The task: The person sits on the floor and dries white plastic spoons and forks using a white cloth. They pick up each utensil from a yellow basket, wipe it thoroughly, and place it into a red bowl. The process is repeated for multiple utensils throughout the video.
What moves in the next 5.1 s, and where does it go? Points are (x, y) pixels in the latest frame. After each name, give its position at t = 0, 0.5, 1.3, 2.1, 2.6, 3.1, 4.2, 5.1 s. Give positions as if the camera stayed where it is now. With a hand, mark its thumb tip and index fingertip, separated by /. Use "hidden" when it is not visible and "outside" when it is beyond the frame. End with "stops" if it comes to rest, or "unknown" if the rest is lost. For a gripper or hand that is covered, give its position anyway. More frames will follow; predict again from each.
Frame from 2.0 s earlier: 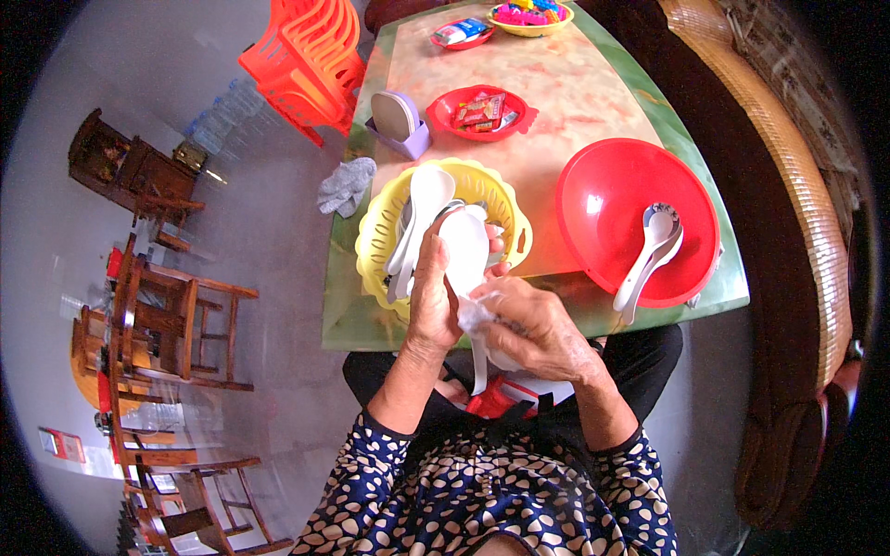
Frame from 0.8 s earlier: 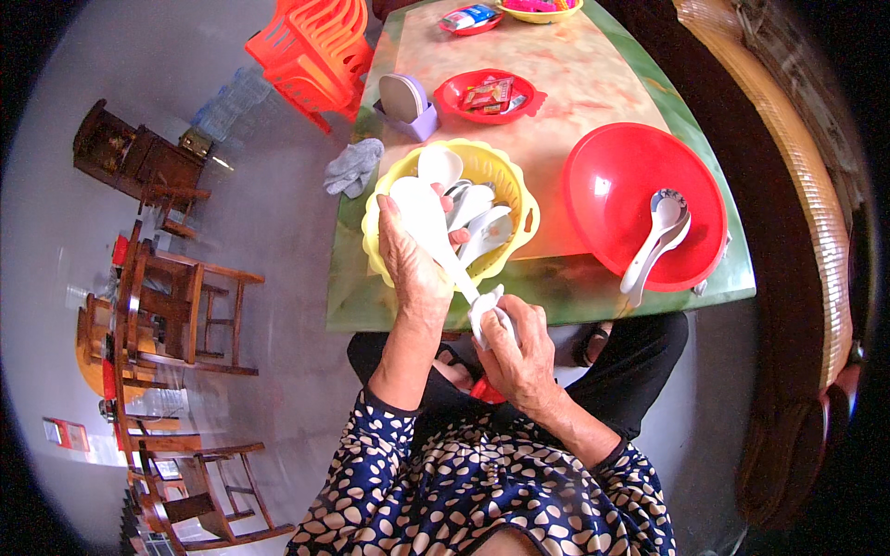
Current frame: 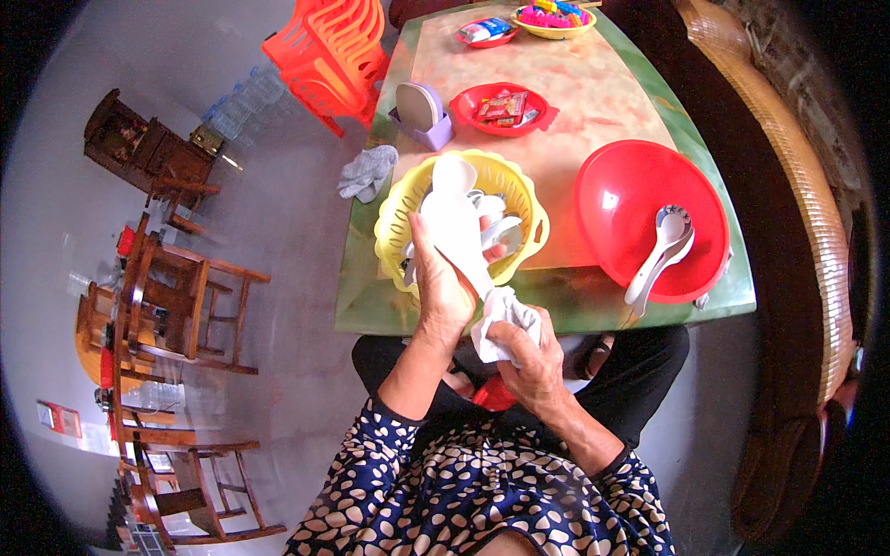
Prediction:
white cloth: (503, 322) (534, 311) (535, 250) (517, 248) (556, 238) (504, 273) (537, 229) (533, 250)
large plain white spoon: (466, 253) (457, 259) (505, 320) (490, 311) (495, 275) (489, 268) (502, 279) (486, 269)
left hand: (408, 215)/(456, 197) (456, 240)/(476, 238) (517, 308)/(528, 310) (514, 316)/(500, 292) (483, 290)/(501, 282) (470, 281)/(494, 309) (485, 282)/(507, 286) (470, 270)/(493, 268)
right hand: (494, 349)/(492, 328) (521, 335)/(529, 304) (528, 262)/(525, 232) (495, 281)/(496, 245) (559, 233)/(556, 205) (498, 300)/(493, 283) (532, 258)/(523, 230) (516, 282)/(516, 247)

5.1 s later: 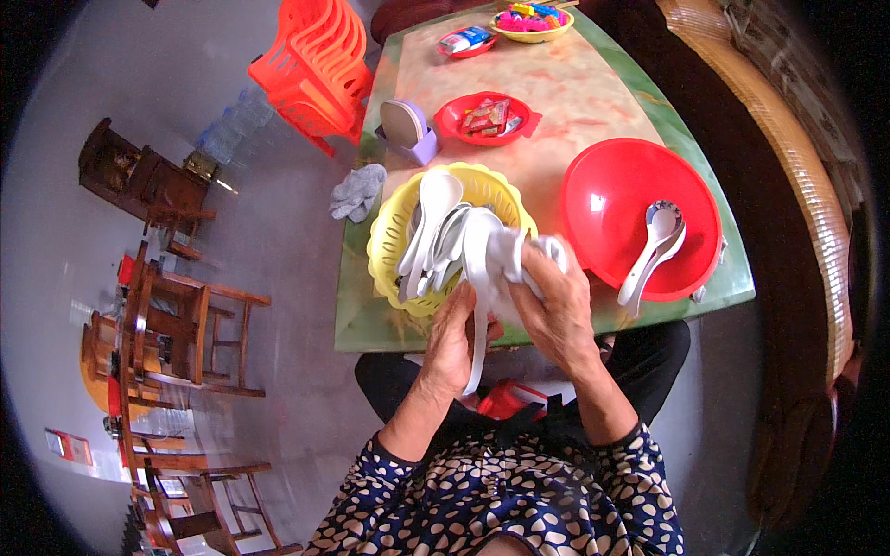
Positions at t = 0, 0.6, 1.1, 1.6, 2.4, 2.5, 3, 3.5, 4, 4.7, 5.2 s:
white cloth: (523, 260) (490, 290) (496, 324) (501, 365) (542, 329) (544, 326) (549, 324) (535, 328) (523, 359) (524, 335) (522, 338)
large plain white spoon: (478, 282) (473, 262) (452, 255) (427, 214) (434, 202) (437, 200) (435, 215) stops
white spoon with blue patterned rim: (652, 245) (652, 245) (652, 245) (652, 245) (652, 245) (652, 245) (652, 245) (652, 245) (650, 240) (640, 205) (631, 175)
left hand: (463, 284)/(486, 280) (455, 282)/(489, 266) (432, 269)/(465, 263) (418, 216)/(418, 207) (437, 213)/(425, 201) (440, 214)/(428, 201) (443, 233)/(417, 210) (477, 229)/(459, 204) (643, 261)/(625, 256) (627, 230)/(619, 239) (605, 222)/(601, 202)
right hand: (508, 293)/(506, 259) (486, 321)/(482, 296) (485, 349)/(487, 319) (495, 381)/(498, 365) (535, 333)/(535, 322) (538, 332)/(537, 321) (540, 326)/(542, 322) (528, 329)/(533, 325) (511, 337)/(506, 319) (511, 339)/(508, 326) (511, 337)/(510, 326)

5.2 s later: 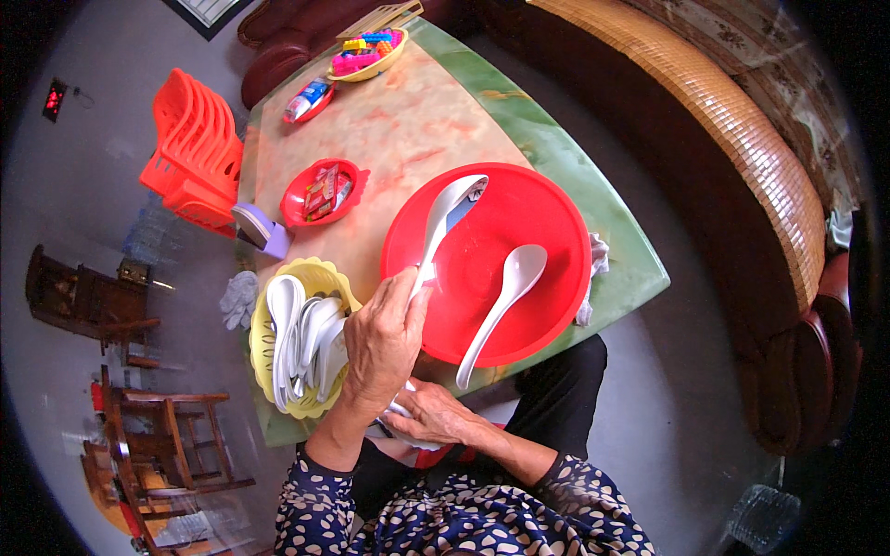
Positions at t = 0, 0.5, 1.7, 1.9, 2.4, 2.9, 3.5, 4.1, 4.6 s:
white cloth: (400, 411) (397, 405) (376, 395) (352, 334) (356, 335) (351, 370) (329, 331) (337, 326) (341, 357)
white spoon with blue patterned rim: (437, 234) (424, 273) (334, 362) (346, 377) (328, 367) (338, 364) (340, 386) (337, 376) (322, 360)
left hand: (426, 294)/(415, 273) (417, 308)/(420, 297) (351, 409)/(343, 378) (360, 417)/(349, 383) (352, 417)/(343, 386) (359, 420)/(349, 390) (361, 414)/(347, 383) (357, 413)/(344, 382) (346, 410)/(332, 379)
right hand: (386, 416)/(388, 402) (395, 412)/(388, 390) (369, 389)/(360, 373) (362, 352)/(341, 329) (359, 364)/(346, 341) (356, 399)/(341, 373) (339, 350)/(324, 336) (339, 341)/(326, 321) (340, 376)/(331, 354)

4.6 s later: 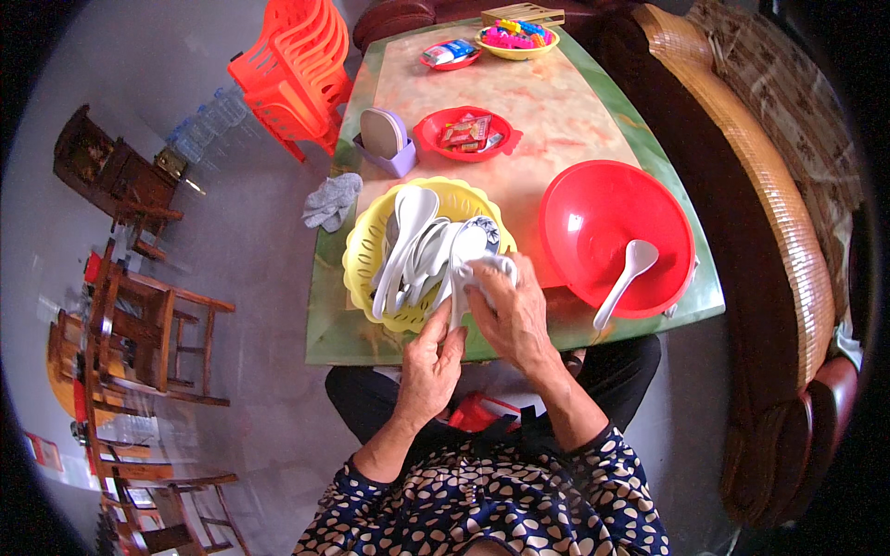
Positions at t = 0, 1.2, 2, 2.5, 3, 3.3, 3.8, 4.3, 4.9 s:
white cloth: (487, 274) (472, 269) (536, 228) (501, 233) (472, 271) (488, 237) (451, 280) (460, 265) (476, 238)
white spoon with blue patterned rim: (463, 271) (457, 270) (479, 281) (470, 284) (453, 309) (469, 293) (456, 321) (455, 322) (458, 287)
left hand: (460, 333)/(455, 298) (456, 336)/(452, 304) (474, 337)/(471, 307) (469, 330)/(454, 292) (467, 337)/(476, 336) (464, 338)/(475, 312) (460, 338)/(473, 322) (459, 334)/(473, 331) (458, 330)/(468, 306)
right hand: (476, 293)/(478, 267) (464, 291)/(459, 265) (535, 232)/(533, 211) (502, 234)/(503, 214) (471, 266)/(473, 231) (497, 221)/(484, 215) (476, 265)/(471, 226) (459, 287)/(478, 239) (493, 280)/(480, 243)

